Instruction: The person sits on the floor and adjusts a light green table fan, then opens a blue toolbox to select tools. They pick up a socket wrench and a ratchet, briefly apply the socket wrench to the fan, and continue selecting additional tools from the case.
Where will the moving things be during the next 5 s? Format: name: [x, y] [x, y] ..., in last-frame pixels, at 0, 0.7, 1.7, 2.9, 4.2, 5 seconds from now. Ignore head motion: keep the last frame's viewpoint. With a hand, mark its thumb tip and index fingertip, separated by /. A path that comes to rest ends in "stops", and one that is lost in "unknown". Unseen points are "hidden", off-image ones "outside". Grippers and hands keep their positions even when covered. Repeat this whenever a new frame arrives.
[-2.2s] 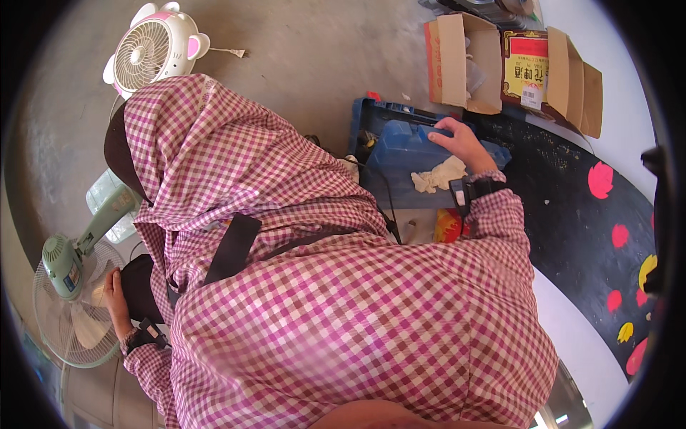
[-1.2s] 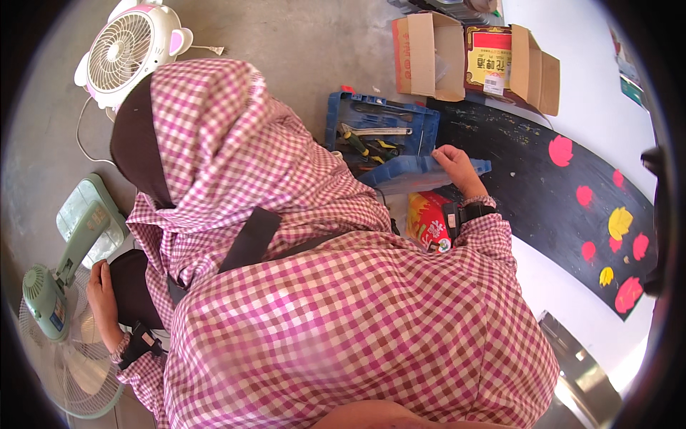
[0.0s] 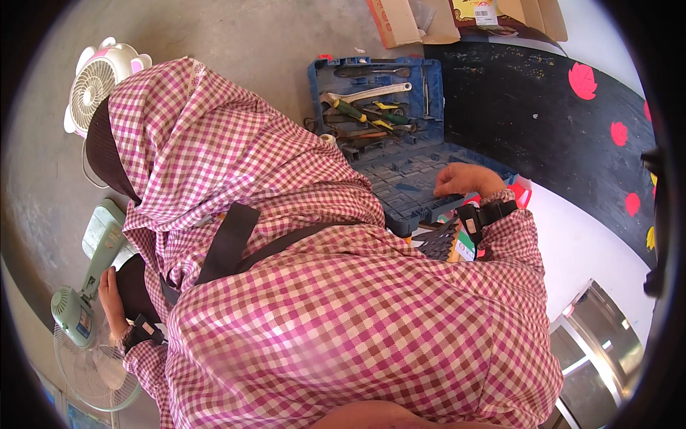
blue plastic toolbox: [399, 145] [397, 149] [396, 152] [382, 123] stops
left hand: [109, 269]/[111, 265] [107, 271]/[110, 267] [108, 267]/[110, 264] [92, 264]/[95, 260] [94, 254]/[97, 248] [89, 259]/[92, 253]
right hand: [436, 194]/[442, 197] [435, 189]/[444, 191] [435, 190]/[442, 187] [361, 180]/[335, 149] [363, 187]/[348, 150] [390, 187]/[381, 182]

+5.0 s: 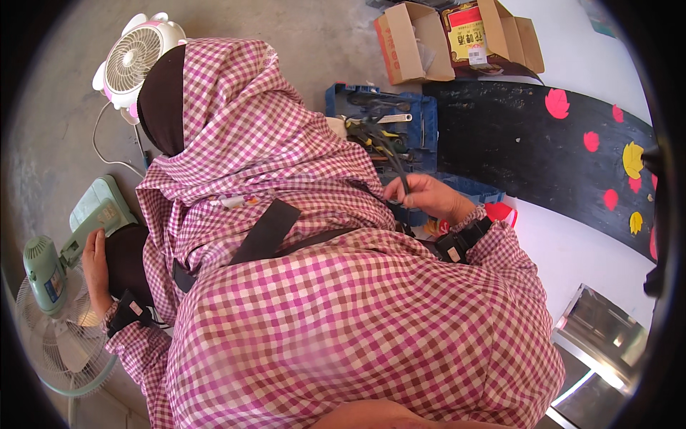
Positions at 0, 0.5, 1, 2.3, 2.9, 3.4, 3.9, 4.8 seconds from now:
black power cord: [392, 163] [356, 191] [358, 194] [354, 213] stops
left hand: [98, 234]/[100, 230] [101, 254]/[103, 253] [97, 261]/[99, 261] [88, 252]/[90, 252] [104, 270]/[93, 265] [114, 273]/[102, 266] [116, 274]/[103, 267] [115, 283]/[103, 277]
right hand: [401, 205]/[393, 201] [391, 244]/[377, 236] [393, 254]/[384, 243] [393, 164]/[390, 166] [440, 147]/[451, 140] [454, 148]/[455, 155] [453, 149]/[458, 153] [442, 150]/[459, 157]

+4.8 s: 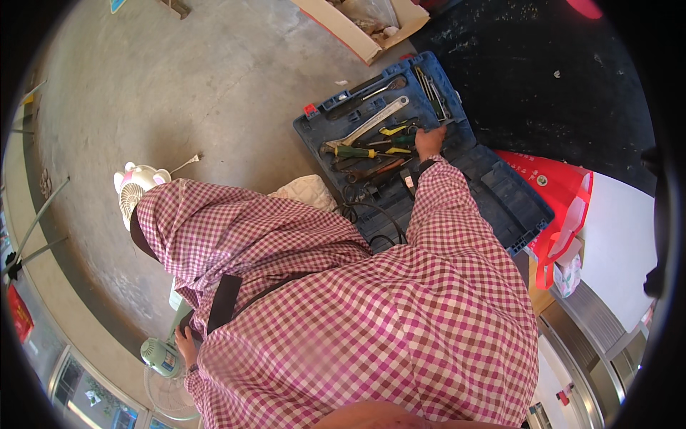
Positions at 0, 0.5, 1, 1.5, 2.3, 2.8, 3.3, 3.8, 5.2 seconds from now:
left hand: [186, 326]/[177, 324] [164, 332]/[163, 330] [150, 325]/[151, 324] [160, 323]/[158, 321] stops
right hand: [420, 128]/[444, 126] [374, 167]/[380, 162] [324, 181]/[322, 179] [343, 178]/[344, 175] [383, 171]/[386, 155] [390, 170]/[389, 162] [391, 168]/[389, 163] [383, 170]/[384, 163] [356, 189]/[355, 185]

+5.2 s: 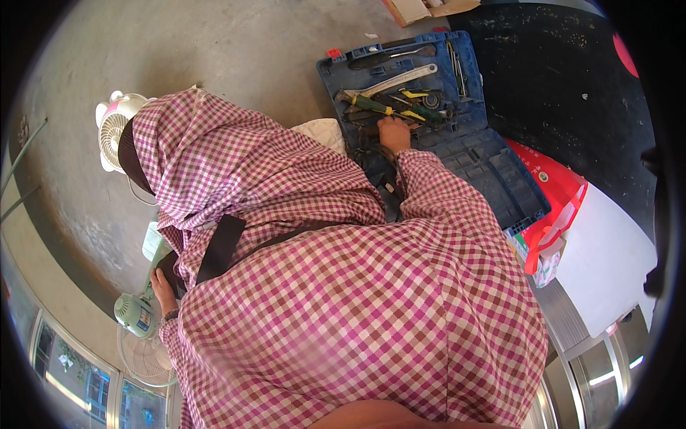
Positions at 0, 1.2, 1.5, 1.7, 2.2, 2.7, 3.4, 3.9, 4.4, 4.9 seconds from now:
black-handled socket wrench: hidden hidden hidden hidden hidden hidden [303, 91] [121, 161] [109, 334] [110, 325]
right hand: [383, 130]/[381, 126] [393, 125]/[400, 131] [392, 124]/[391, 127] [391, 123]/[391, 127] [378, 112]/[379, 111] [366, 91]/[370, 97] [300, 79]/[303, 77] [119, 150]/[118, 148] [102, 331]/[103, 330] [92, 313]/[97, 312]

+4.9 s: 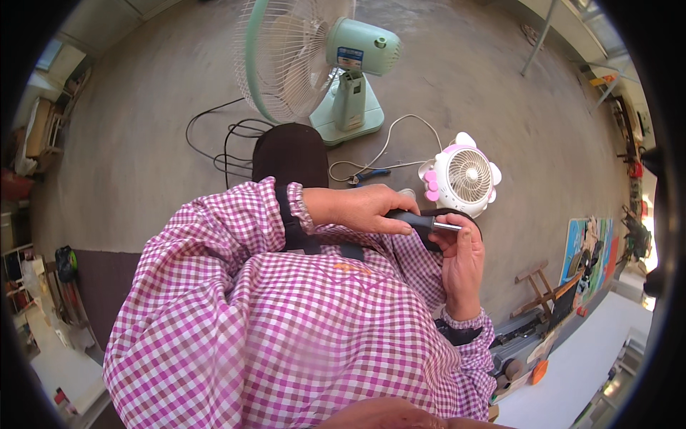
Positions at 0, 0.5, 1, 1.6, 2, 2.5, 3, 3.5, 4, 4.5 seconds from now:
black-handled socket wrench: [422, 222] [418, 152] [411, 138] [407, 121] [410, 128] [402, 122] [439, 133] [469, 216] [457, 241] [294, 207]
left hand: [410, 234]/[416, 219] [412, 165]/[406, 168] [411, 145]/[404, 150] [406, 133]/[399, 126] [404, 139]/[403, 130] [395, 133]/[396, 122] [434, 140]/[432, 128] [456, 230]/[460, 216] [445, 253]/[455, 236] [294, 217]/[286, 206]
right hand: [470, 227]/[450, 216] [489, 212]/[487, 197] [561, 215]/[558, 204] [496, 136]/[509, 117] [468, 118]/[488, 89] [458, 114]/[481, 85] [517, 138]/[534, 117] [505, 246]/[501, 232] [472, 241]/[462, 234] [350, 222]/[350, 202]

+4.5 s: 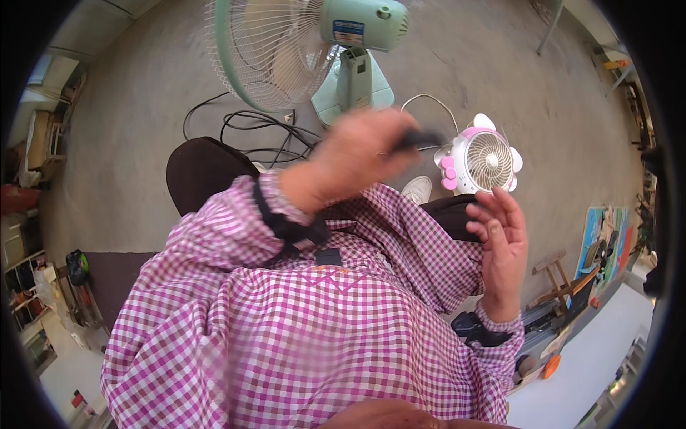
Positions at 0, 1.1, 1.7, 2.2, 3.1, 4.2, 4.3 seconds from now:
black-handled socket wrench: [420, 139] hidden hidden hidden outside [481, 401] [479, 402]
left hand: [403, 152]/[407, 128] [407, 70]/[379, 36] [418, 65]/[395, 36] [427, 62]/[406, 33] [424, 29]/[407, 24] [477, 401]/[486, 398] [474, 402]/[484, 399]
right hand: [493, 216]/[496, 186] [498, 98]/[526, 71] [485, 91]/[515, 66] [497, 91]/[526, 67] [508, 114]/[534, 91] [478, 416]/[489, 404] [479, 415]/[488, 404]

